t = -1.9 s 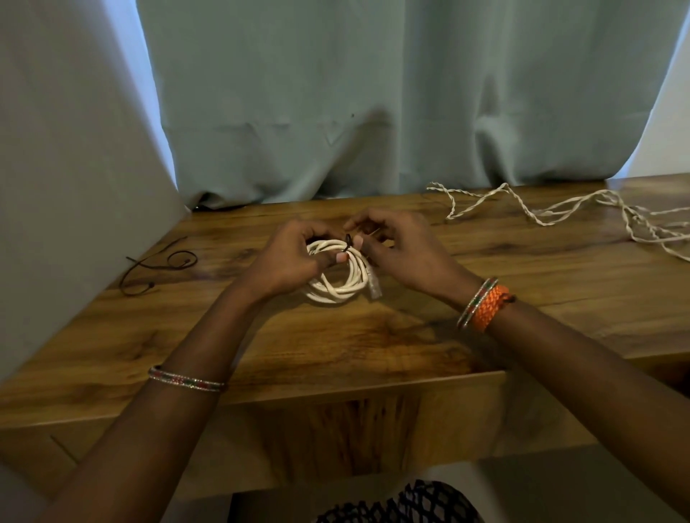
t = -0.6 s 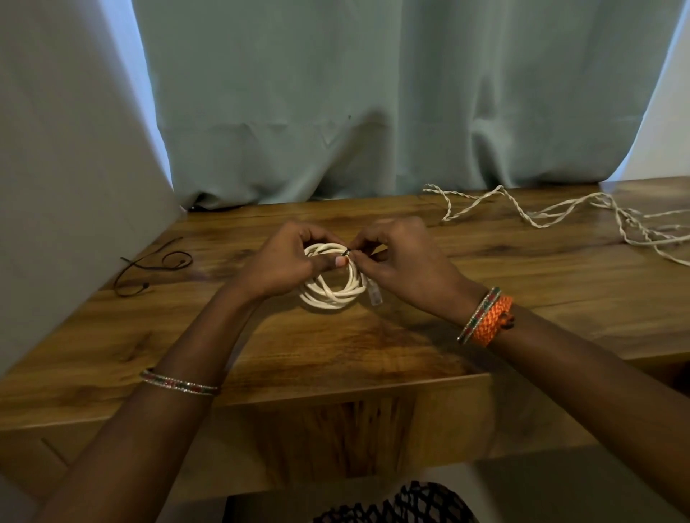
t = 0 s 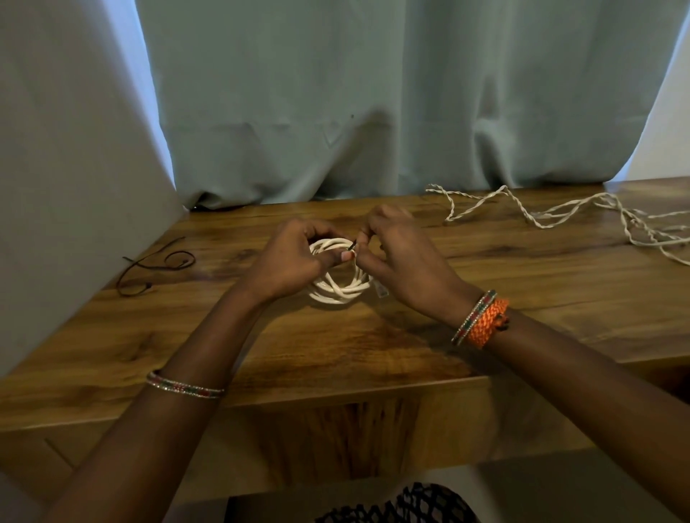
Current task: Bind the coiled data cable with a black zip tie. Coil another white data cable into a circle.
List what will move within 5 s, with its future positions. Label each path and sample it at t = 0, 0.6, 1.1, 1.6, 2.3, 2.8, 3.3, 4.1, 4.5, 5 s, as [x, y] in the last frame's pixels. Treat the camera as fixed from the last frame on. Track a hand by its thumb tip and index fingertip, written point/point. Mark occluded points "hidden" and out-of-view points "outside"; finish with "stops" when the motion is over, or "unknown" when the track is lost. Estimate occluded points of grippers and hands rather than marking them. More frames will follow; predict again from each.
white coiled data cable: [339, 274] [347, 278] [340, 274] [335, 269] [341, 271] [339, 281] [327, 286] [82, 313] [85, 335] [96, 333]
black zip tie: [353, 246] [358, 250] [354, 246] [346, 242] [353, 238] [347, 248] [349, 245] [92, 289] [102, 313] hidden
left hand: [350, 252]/[358, 240] [355, 257]/[367, 241] [350, 251]/[361, 232] [348, 247]/[355, 232] [357, 247]/[358, 229] [350, 239]/[359, 239] [347, 249]/[353, 248] [38, 242]/[75, 243] [24, 243]/[62, 227] [235, 191]/[258, 182]
right hand: [350, 245]/[359, 246] [367, 236]/[366, 240] [340, 259]/[350, 237] [343, 257]/[343, 237] [355, 242]/[357, 237] [354, 229]/[348, 234] [345, 240]/[341, 246] [105, 294]/[101, 297] [93, 305]/[139, 313] [296, 217]/[303, 237]

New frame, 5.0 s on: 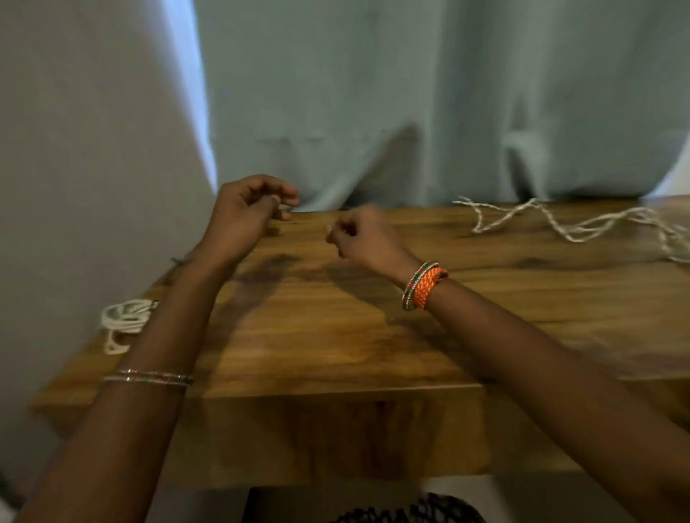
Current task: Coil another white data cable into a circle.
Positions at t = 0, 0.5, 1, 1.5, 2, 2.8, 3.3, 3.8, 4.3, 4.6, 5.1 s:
twisted white data cable: [567, 235] [664, 213] [655, 231] [515, 275] [543, 272] [529, 282] [510, 262] [495, 246] [517, 235] [550, 251] [537, 267]
left hand: [274, 200]/[295, 192] [495, 244]/[480, 219] [458, 226]/[454, 217] [346, 241]/[344, 242] [336, 230]/[338, 238] [361, 239]/[360, 234] unknown
right hand: [326, 225]/[332, 244] [498, 235]/[500, 202] [518, 233]/[501, 222] [551, 245]/[552, 237] [406, 229]/[410, 229] [409, 246]/[408, 229] unknown

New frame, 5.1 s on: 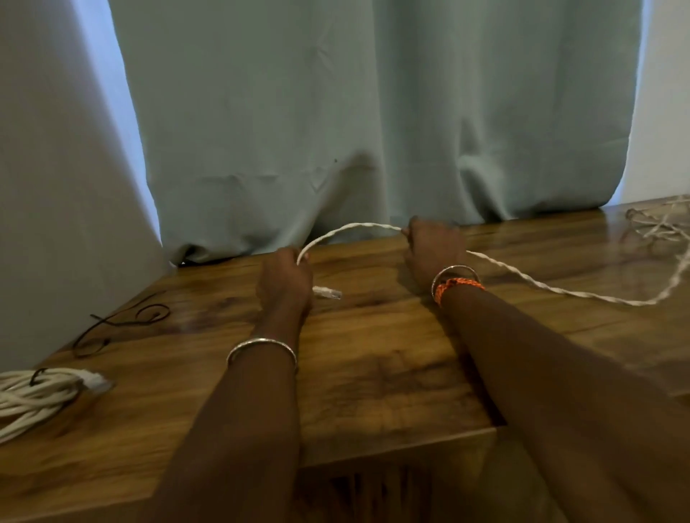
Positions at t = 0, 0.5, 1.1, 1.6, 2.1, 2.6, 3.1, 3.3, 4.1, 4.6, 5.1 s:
twisted white data cable: [512, 270] [533, 325] [525, 314] [526, 305] [533, 309] [516, 296] [489, 285] [516, 284] [493, 228] [493, 283] [380, 260]
left hand: [303, 253]/[305, 262] [332, 242]/[334, 254] [275, 226]/[294, 220] [319, 254]/[326, 260] [345, 228]/[342, 237] [339, 224]/[337, 215] [323, 241]/[324, 245] [345, 251]/[353, 250] [324, 211]/[338, 217] [335, 239]/[338, 243] [377, 228]/[380, 251]
right hand: [408, 237]/[410, 232] [370, 253]/[358, 242] [376, 281]/[384, 248] [326, 251]/[336, 248] [392, 212]/[381, 212] [371, 283]/[370, 270] [309, 294]/[317, 296] [357, 235]/[357, 232] [415, 265]/[411, 245] [334, 309]/[337, 301] [387, 230]/[390, 220]

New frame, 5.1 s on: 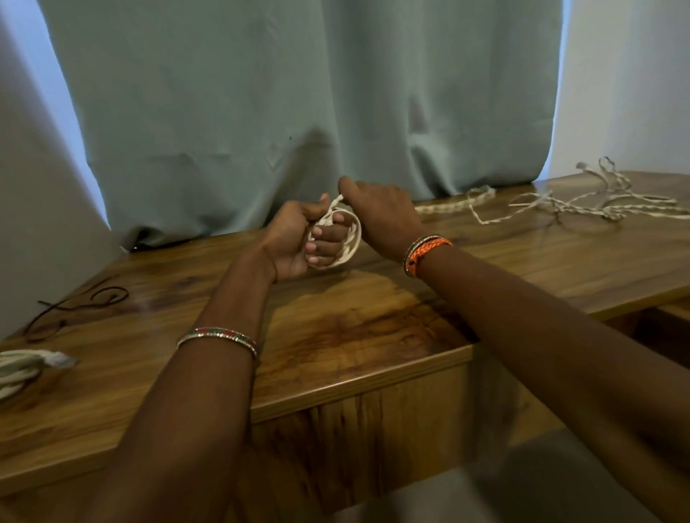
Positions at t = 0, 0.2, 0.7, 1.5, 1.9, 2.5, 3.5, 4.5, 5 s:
twisted white data cable: [337, 232] [329, 216] [286, 225] [324, 232] [296, 200] [308, 239] [331, 222] [342, 231] [321, 209]
left hand: [333, 201]/[336, 222] [317, 183]/[322, 201] [280, 192]/[277, 200] [299, 188]/[327, 223] [244, 159]/[275, 186] [312, 213]/[329, 214] [326, 183]/[325, 202] [326, 175]/[341, 215] [303, 169]/[313, 187]
right hand: [343, 204]/[345, 195] [362, 217]/[350, 199] [310, 273]/[312, 261] [329, 203]/[332, 207] [344, 248]/[349, 247] [304, 201]/[309, 213] [349, 218]/[342, 202] [332, 165]/[339, 200] [343, 274]/[345, 261]

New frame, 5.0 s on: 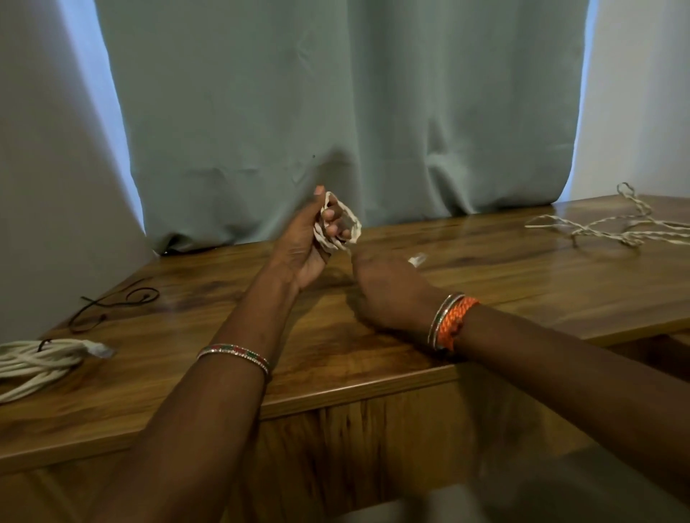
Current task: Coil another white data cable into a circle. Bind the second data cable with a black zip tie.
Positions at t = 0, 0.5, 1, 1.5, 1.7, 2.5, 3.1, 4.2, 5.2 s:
twisted white data cable: [336, 224] [346, 269] [332, 258] [352, 262] [348, 252] [292, 245] [313, 246] [275, 226] [9, 253]
black zip tie: [86, 306] [86, 306] [86, 306] [86, 306] [86, 306] [86, 306] [86, 306] [86, 306] [53, 305]
left hand: [322, 188]/[330, 205] [343, 215]/[348, 256] [308, 214]/[321, 246] [340, 245]/[357, 234] [343, 230]/[349, 224] [265, 241]/[278, 243] [282, 219]/[297, 236] [256, 218]/[264, 224] outside
right hand: [354, 286]/[356, 274] [367, 206]/[372, 202] [374, 299]/[375, 290] [342, 227]/[341, 223] [339, 213]/[341, 210] [281, 222]/[281, 230] [300, 212]/[304, 233] [341, 209]/[323, 226] [62, 306]/[76, 286]

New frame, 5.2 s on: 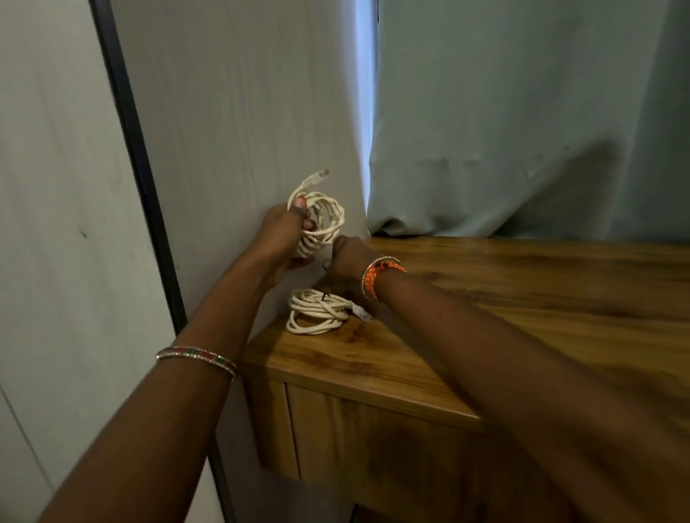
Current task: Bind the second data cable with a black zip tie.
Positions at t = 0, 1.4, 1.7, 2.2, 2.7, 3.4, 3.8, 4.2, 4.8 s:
twisted white data cable: [319, 221] [459, 254] [452, 250] [467, 249] [489, 231] [506, 269] [509, 270] [497, 248] [533, 229]
black zip tie: [327, 265] [505, 258] [544, 240] [603, 228] [622, 255] [526, 237] [523, 255] [512, 256] hidden
left hand: [298, 193]/[314, 218] [445, 231]/[456, 241] [437, 227]/[440, 239] [450, 223]/[464, 234] [459, 215]/[447, 223] [495, 219]/[505, 226] [495, 218]/[498, 231] [491, 204]/[482, 199] [504, 197]/[498, 168]
right hand: [326, 267]/[333, 252] [509, 262]/[510, 268] [529, 237]/[525, 236] [512, 252]/[515, 257] [513, 249]/[512, 253] [519, 227]/[518, 228] [534, 238]/[531, 241] [515, 249]/[520, 249] [512, 250]/[504, 250]

